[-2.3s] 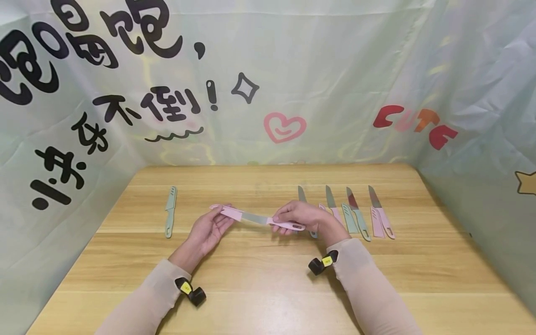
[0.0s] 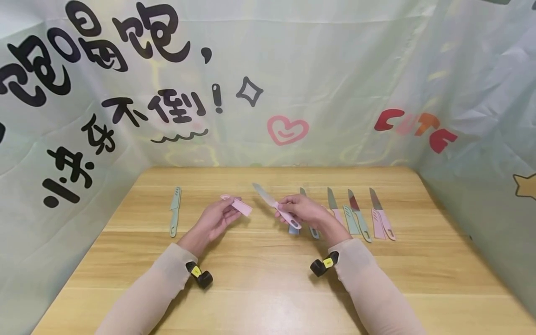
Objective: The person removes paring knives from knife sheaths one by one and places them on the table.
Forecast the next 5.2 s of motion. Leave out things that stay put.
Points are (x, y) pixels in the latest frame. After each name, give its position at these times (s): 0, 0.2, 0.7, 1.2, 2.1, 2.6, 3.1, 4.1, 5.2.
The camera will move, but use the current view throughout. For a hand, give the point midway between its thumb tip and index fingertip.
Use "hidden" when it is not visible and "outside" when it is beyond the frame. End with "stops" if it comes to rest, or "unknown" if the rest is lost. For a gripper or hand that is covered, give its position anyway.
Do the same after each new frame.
pink knife sheath: (239, 205) (241, 205) (244, 205) (246, 205) (250, 208) (253, 210) (259, 213) (265, 216) (265, 216)
left hand: (239, 200) (240, 199) (245, 199) (247, 199) (252, 201) (257, 203) (264, 206) (271, 210) (265, 210)

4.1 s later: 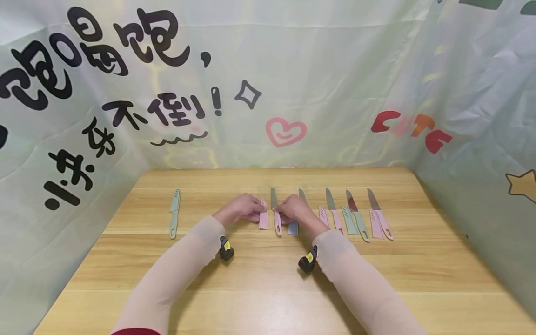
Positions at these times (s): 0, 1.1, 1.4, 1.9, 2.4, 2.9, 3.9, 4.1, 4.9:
left hand: (270, 211) (264, 211) (259, 204) (242, 199) (221, 196) (204, 194) (180, 197) (180, 197) (180, 203)
right hand: (280, 214) (284, 213) (285, 210) (280, 207) (271, 205) (261, 204) (242, 207) (239, 207) (232, 213)

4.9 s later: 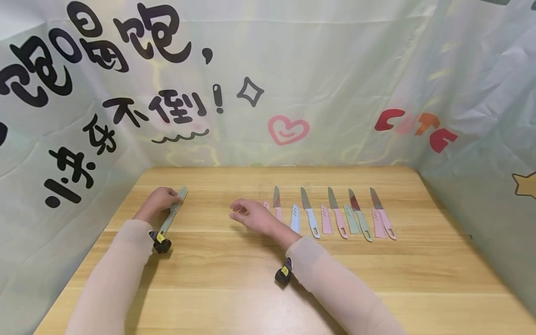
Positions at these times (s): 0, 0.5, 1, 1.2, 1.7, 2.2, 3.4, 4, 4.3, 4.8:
green-handled paring knife: (173, 211) (178, 213) (182, 213) (184, 214) (190, 217) (197, 219) (211, 221) (215, 224) (222, 226) (231, 229)
green knife sheath: (180, 198) (178, 199) (177, 198) (178, 199) (180, 202) (186, 205) (191, 215) (195, 219) (201, 222) (209, 226)
left hand: (181, 202) (182, 199) (179, 199) (180, 200) (185, 202) (191, 204) (194, 212) (197, 214) (201, 217) (210, 222)
right hand: (234, 212) (229, 215) (218, 218) (216, 219) (213, 221) (208, 225) (212, 231) (216, 232) (222, 233) (233, 235)

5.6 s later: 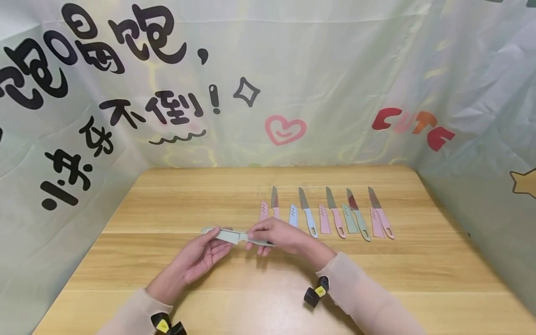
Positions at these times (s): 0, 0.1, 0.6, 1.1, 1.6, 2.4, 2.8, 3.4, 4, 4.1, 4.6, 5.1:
green-handled paring knife: (242, 237) (244, 237) (255, 241) (264, 245) (265, 247) (266, 247) (269, 246) (276, 246) (280, 245) (281, 245) (285, 244) (288, 240)
green knife sheath: (224, 234) (227, 236) (238, 239) (246, 243) (246, 244) (245, 244) (245, 244) (246, 243) (244, 242) (243, 241) (239, 239) (233, 233)
left hand: (226, 230) (228, 231) (240, 234) (247, 237) (247, 237) (246, 238) (246, 238) (247, 237) (244, 236) (244, 235) (241, 233) (234, 228)
right hand: (250, 239) (253, 241) (264, 245) (272, 248) (273, 251) (275, 250) (279, 250) (284, 250) (289, 249) (290, 248) (294, 247) (298, 244)

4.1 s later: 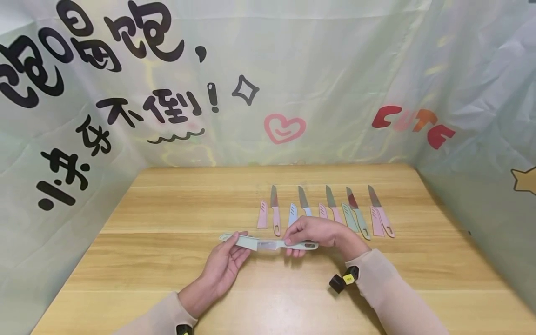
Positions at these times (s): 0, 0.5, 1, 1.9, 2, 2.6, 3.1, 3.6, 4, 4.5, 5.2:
green-handled paring knife: (281, 245) (285, 243) (287, 239) (281, 225) (279, 223) (271, 215) (262, 209) (256, 206) (252, 205) stops
green knife sheath: (242, 241) (238, 238) (232, 233) (226, 226) (226, 225) (226, 219) (225, 215) (226, 209) (227, 206) (228, 206) (233, 208)
left hand: (243, 235) (240, 233) (233, 227) (228, 221) (228, 220) (229, 217) (228, 213) (228, 207) (229, 204) (231, 203) (237, 205)
right hand: (290, 248) (293, 247) (297, 243) (289, 231) (286, 230) (276, 219) (266, 212) (260, 209) (256, 208) stops

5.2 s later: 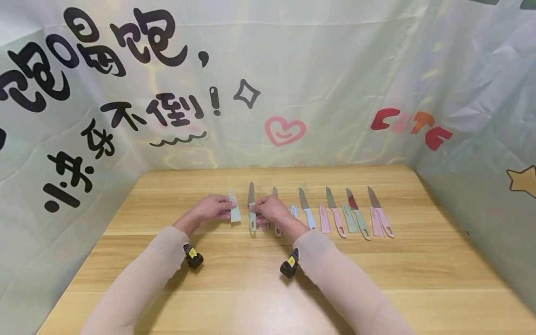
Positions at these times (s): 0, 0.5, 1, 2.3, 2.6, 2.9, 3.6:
right hand: (254, 211) (255, 211) (255, 212) (259, 213) (262, 210) (266, 207) (280, 208)

